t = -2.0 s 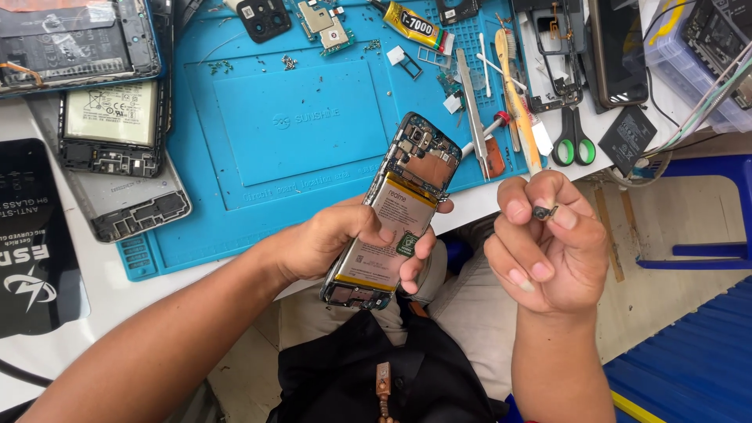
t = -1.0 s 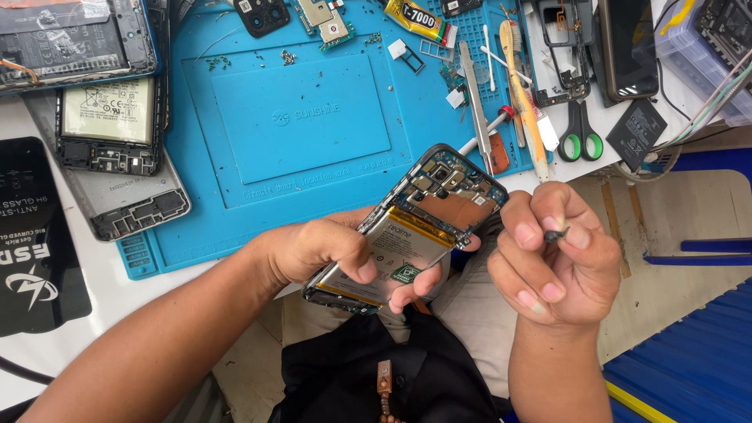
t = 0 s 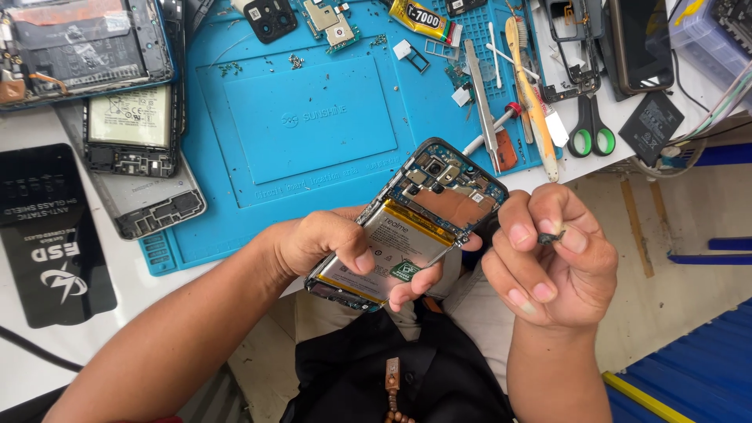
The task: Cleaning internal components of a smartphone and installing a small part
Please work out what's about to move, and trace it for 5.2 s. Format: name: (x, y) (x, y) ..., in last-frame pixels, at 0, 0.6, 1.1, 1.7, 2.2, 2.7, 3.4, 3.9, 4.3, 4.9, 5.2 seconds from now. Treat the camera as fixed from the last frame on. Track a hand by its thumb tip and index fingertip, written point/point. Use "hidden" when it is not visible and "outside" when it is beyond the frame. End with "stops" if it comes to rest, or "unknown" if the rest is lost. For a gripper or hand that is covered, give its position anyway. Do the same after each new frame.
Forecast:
opened smartphone with yellow-edged battery: (409, 227) (368, 175) (347, 156) (348, 145) (353, 140) (349, 143) (345, 149) (326, 136) stops
tiny black camera module: (549, 237) (519, 245) (482, 219) (441, 163) (428, 172) (430, 164) (433, 165) (434, 162) (432, 159) (427, 166) (426, 168)
left hand: (361, 266)/(428, 273) (376, 208)/(393, 190) (360, 174)/(332, 160) (381, 196)/(335, 122) (374, 192)/(329, 113) (377, 197)/(327, 129) (372, 196)/(327, 111) (395, 157)/(378, 110) (427, 161)/(426, 144) (429, 166)/(427, 149) (423, 176)/(422, 162)
right hand: (562, 237)/(549, 237) (529, 247)/(524, 246) (492, 219)/(479, 214) (449, 164)/(442, 165) (437, 170)/(428, 175) (439, 165)/(433, 168) (439, 170)/(436, 168) (441, 165)/(436, 166) (441, 168)/(434, 169) (435, 172)/(423, 168) (437, 178)/(424, 171)

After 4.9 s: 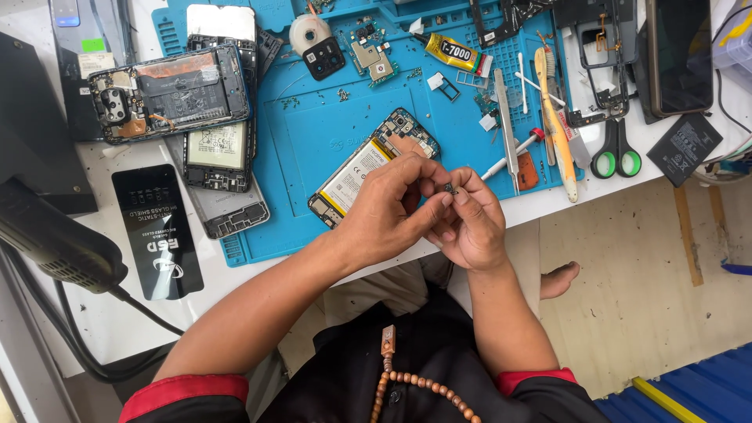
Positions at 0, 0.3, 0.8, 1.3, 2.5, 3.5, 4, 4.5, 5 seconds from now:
tiny black camera module: (449, 189) (448, 190) (442, 192) (445, 189) (447, 188) (434, 170) (437, 174) (436, 172) (425, 161)
white cotton swab: (523, 83) (523, 83) (523, 83) (523, 83) (523, 83) (523, 83) (523, 83) (529, 87) (536, 92)
left hand: (448, 194)/(447, 179) (443, 201)/(443, 188) (433, 197)/(440, 183) (435, 193)/(444, 180) (434, 185)/(442, 175) (426, 168)/(433, 167) (430, 180)/(429, 177) (429, 174)/(432, 176) (417, 161)/(424, 165)
right hand: (457, 191)/(447, 186) (458, 196)/(448, 189) (459, 199)/(442, 190) (458, 196)/(447, 190) (454, 196)/(444, 187) (467, 204)/(451, 198) (524, 67)/(531, 66) (514, 62)/(521, 78) (546, 46)/(540, 57)

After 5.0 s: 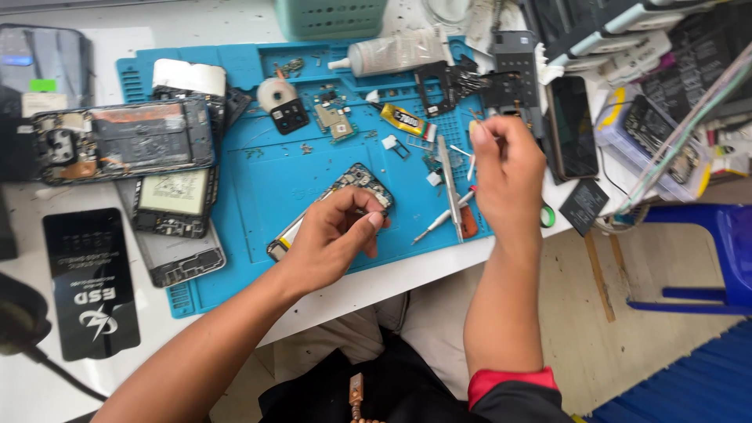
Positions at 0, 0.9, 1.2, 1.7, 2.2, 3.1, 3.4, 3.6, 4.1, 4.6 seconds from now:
tiny black camera module: (384, 215) (376, 215) (388, 227) (388, 223) (392, 224) (392, 220) (391, 220) (393, 222) (391, 229) (390, 231)
white cotton swab: (474, 162) (422, 232) (419, 239) (409, 239) (411, 240) (409, 240) (409, 238) (411, 239) (409, 245) (407, 246)
left hand: (377, 215)/(383, 219) (370, 215)/(377, 214) (381, 232)/(387, 230) (382, 230)/(387, 224) (385, 228)/(389, 226) (386, 225)/(389, 224) (387, 224)/(388, 221) (390, 228)/(390, 224) (391, 239)/(386, 233) (386, 238)/(384, 231)
right hand: (479, 128)/(475, 135) (407, 230)/(406, 202) (400, 228)/(407, 208) (390, 233)/(405, 206) (394, 232)/(408, 207) (402, 230)/(413, 206) (406, 230)/(414, 204) (409, 231)/(418, 206) (410, 243)/(418, 212) (409, 245)/(418, 214)

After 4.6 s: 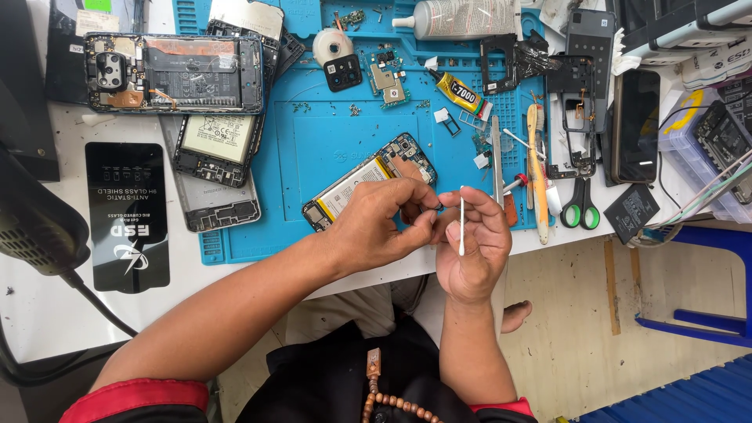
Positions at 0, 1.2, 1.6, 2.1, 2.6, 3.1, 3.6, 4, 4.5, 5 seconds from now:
tiny black camera module: (439, 208) (441, 204) (441, 204) (441, 202) (448, 204) (448, 202) (444, 200) (389, 124) (406, 144) (403, 140)
white cotton swab: (462, 226) (455, 226) (456, 231) (452, 221) (460, 222) (460, 223) (468, 226) (462, 213) (491, 178) (436, 169)
left hand: (434, 215)/(433, 207) (435, 208)/(437, 209) (434, 209)/(436, 210) (433, 203)/(437, 208) (437, 207)/(442, 205) (434, 199)/(439, 203) (431, 198)/(437, 203) (375, 128)/(389, 128) (393, 145)/(406, 150) (390, 141)/(402, 147)
right hand: (452, 226)/(467, 195) (446, 212)/(468, 193) (441, 210)/(467, 199) (447, 208)/(462, 197) (452, 207)/(468, 196) (455, 207)/(470, 198) (463, 208)/(483, 196) (456, 196)/(470, 181) (472, 167)/(479, 150) (443, 151)/(431, 138)

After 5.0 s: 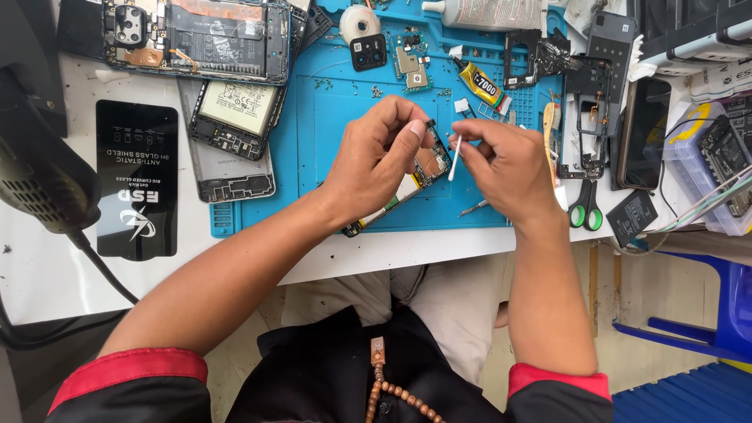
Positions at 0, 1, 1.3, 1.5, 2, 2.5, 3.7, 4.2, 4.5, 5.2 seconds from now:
tiny black camera module: (431, 123) (430, 124) (431, 124) (432, 124) (431, 124) (432, 124) (434, 129) (449, 154) (452, 162) (449, 162)
white cotton swab: (455, 157) (444, 155) (444, 153) (454, 146) (483, 135) (466, 139) (487, 132) (503, 188) (489, 186) (480, 186)
left hand: (418, 123)/(429, 130) (413, 123)/(428, 133) (416, 125)/(431, 132) (418, 125)/(432, 131) (415, 123)/(429, 128) (416, 125)/(429, 130) (419, 127)/(430, 137) (437, 151)/(443, 162) (443, 158)/(448, 169) (441, 163)/(443, 172)
right hand: (462, 140)/(453, 126) (447, 134)/(438, 129) (447, 135)/(441, 128) (450, 133)/(448, 123) (466, 136)/(458, 130) (459, 143)/(456, 136) (479, 132)/(476, 130) (493, 182)/(498, 180) (479, 179)/(485, 179) (467, 179)/(473, 180)

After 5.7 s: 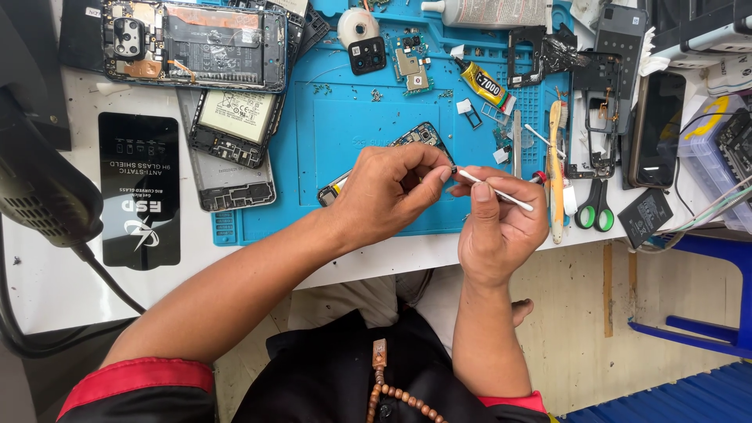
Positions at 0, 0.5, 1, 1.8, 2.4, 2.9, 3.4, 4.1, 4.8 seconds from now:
right hand: (483, 183)/(491, 186) (474, 183)/(481, 185) (479, 185)/(484, 186) (480, 184)/(487, 185) (473, 182)/(481, 186) (482, 183)/(486, 184) (476, 184)/(481, 192) (476, 184)/(480, 191) (471, 180)/(474, 188)

